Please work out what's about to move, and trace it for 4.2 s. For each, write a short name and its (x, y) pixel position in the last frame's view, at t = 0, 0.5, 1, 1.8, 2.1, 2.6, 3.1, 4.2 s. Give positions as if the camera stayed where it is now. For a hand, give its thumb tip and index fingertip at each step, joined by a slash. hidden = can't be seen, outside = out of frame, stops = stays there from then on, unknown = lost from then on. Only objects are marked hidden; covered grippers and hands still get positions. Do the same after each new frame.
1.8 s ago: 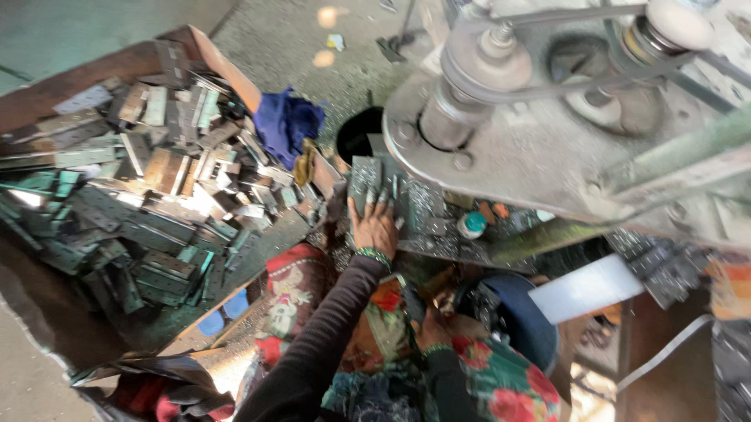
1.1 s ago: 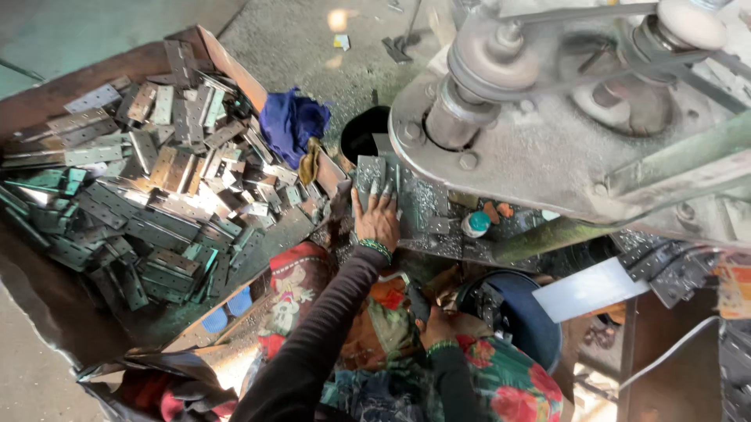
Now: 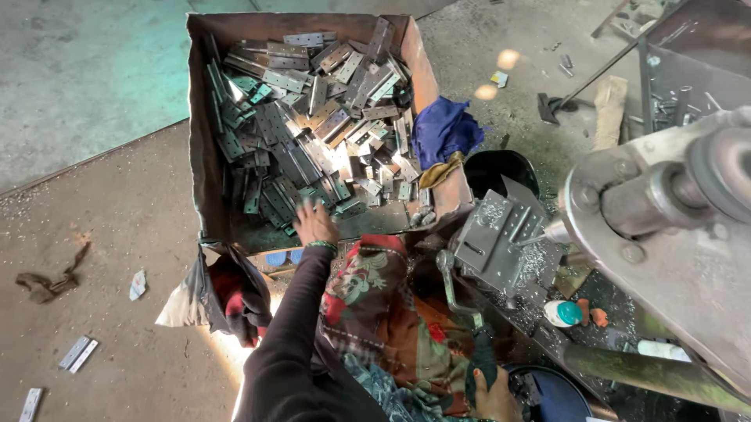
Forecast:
bent metal lever with black grip: (483, 352) (487, 354) (485, 355) (483, 355) (479, 352) (468, 349) stops
steel hinge: hidden hidden hidden (286, 199) (282, 202) (445, 253) (488, 257) (486, 252)
left hand: (336, 216)/(317, 192) (309, 211)/(296, 181) (312, 221)/(294, 196) (313, 203)/(298, 191) (304, 205)/(294, 205) (452, 260)/(445, 246) (475, 297)/(491, 264) (477, 282)/(486, 253)
right hand: (474, 368)/(495, 361) (476, 368)/(500, 364) (474, 368)/(494, 365) (474, 370)/(495, 369) (470, 369)/(492, 369) (458, 369)/(475, 364) (454, 365)/(475, 365) (458, 369)/(485, 367)

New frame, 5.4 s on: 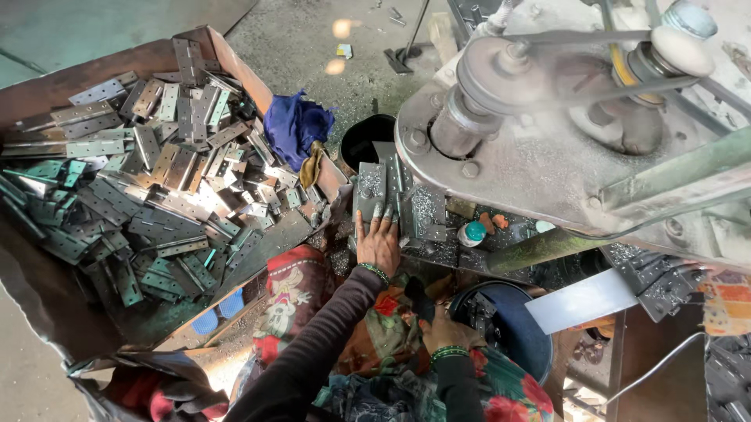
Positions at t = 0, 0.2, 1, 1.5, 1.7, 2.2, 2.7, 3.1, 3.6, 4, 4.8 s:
bent metal lever with black grip: (419, 298) (417, 301) (412, 307) (411, 308) (414, 309) (413, 306) (410, 309) (417, 300) (418, 299) (411, 311) (416, 297)
steel hinge: (390, 209) (390, 206) (389, 198) (390, 197) (389, 195) (388, 186) (390, 188) (389, 178) (390, 175) (387, 177) (400, 227)
left hand: (392, 240)/(391, 222) (393, 238)/(392, 218) (396, 226)/(393, 204) (394, 231)/(393, 209) (393, 228)/(393, 205) (395, 218)/(391, 198) (400, 218)/(393, 201) (398, 206)/(394, 187) (393, 204)/(392, 182) (392, 196)/(396, 178) (400, 243)/(410, 229)
right hand: (423, 322)/(441, 296) (420, 326)/(437, 298) (410, 328)/(432, 298) (405, 319)/(428, 299) (414, 327)/(432, 303) (411, 320)/(430, 300) (405, 319)/(427, 303) (420, 321)/(437, 302) (421, 316)/(440, 293) (405, 324)/(426, 303) (414, 315)/(439, 299)

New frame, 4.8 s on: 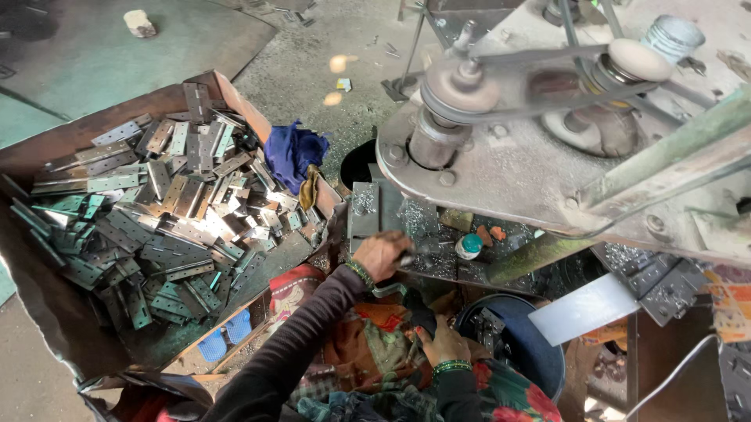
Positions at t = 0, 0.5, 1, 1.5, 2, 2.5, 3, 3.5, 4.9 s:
bent metal lever with black grip: (419, 312) (419, 312) (412, 325) (412, 324) (415, 324) (419, 317) stops
steel hinge: (397, 241) (393, 232) (388, 228) (386, 221) (386, 212) (385, 208) (384, 202) (391, 197) (391, 197)
left hand: (398, 257)/(407, 243) (398, 262)/(396, 235) (399, 263)/(392, 230) (396, 258)/(389, 228) (393, 246)/(387, 216) (390, 238)/(388, 218) (389, 232)/(389, 212) (381, 258)/(386, 236) (388, 253)/(369, 235)
right hand: (417, 330)/(441, 312) (417, 334)/(439, 316) (409, 340)/(429, 322) (406, 335)/(426, 319) (411, 334)/(434, 309) (418, 333)/(439, 311) (423, 340)/(442, 317) (420, 336)/(439, 321) (426, 335)/(441, 324)

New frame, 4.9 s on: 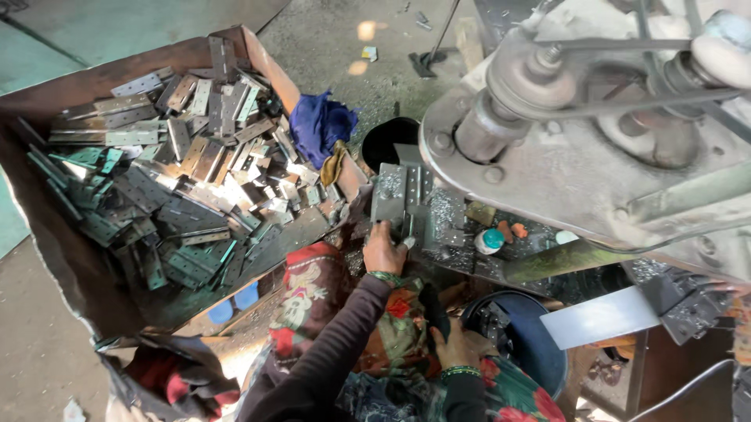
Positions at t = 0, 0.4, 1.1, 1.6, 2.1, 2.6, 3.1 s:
steel hinge: (399, 229) (406, 227) (410, 215) (407, 211) (410, 203) (410, 200) (410, 192)
left hand: (406, 241)/(388, 220) (409, 261)/(409, 232) (412, 239)/(411, 214) (409, 233)/(412, 214) (410, 230)/(411, 209) (414, 230)/(410, 212) (411, 222)/(411, 200)
right hand: (433, 326)/(449, 316) (427, 325)/(448, 314) (429, 323)/(452, 306) (415, 320)/(440, 303) (421, 323)/(445, 305) (417, 328)/(441, 306) (429, 324)/(451, 308)

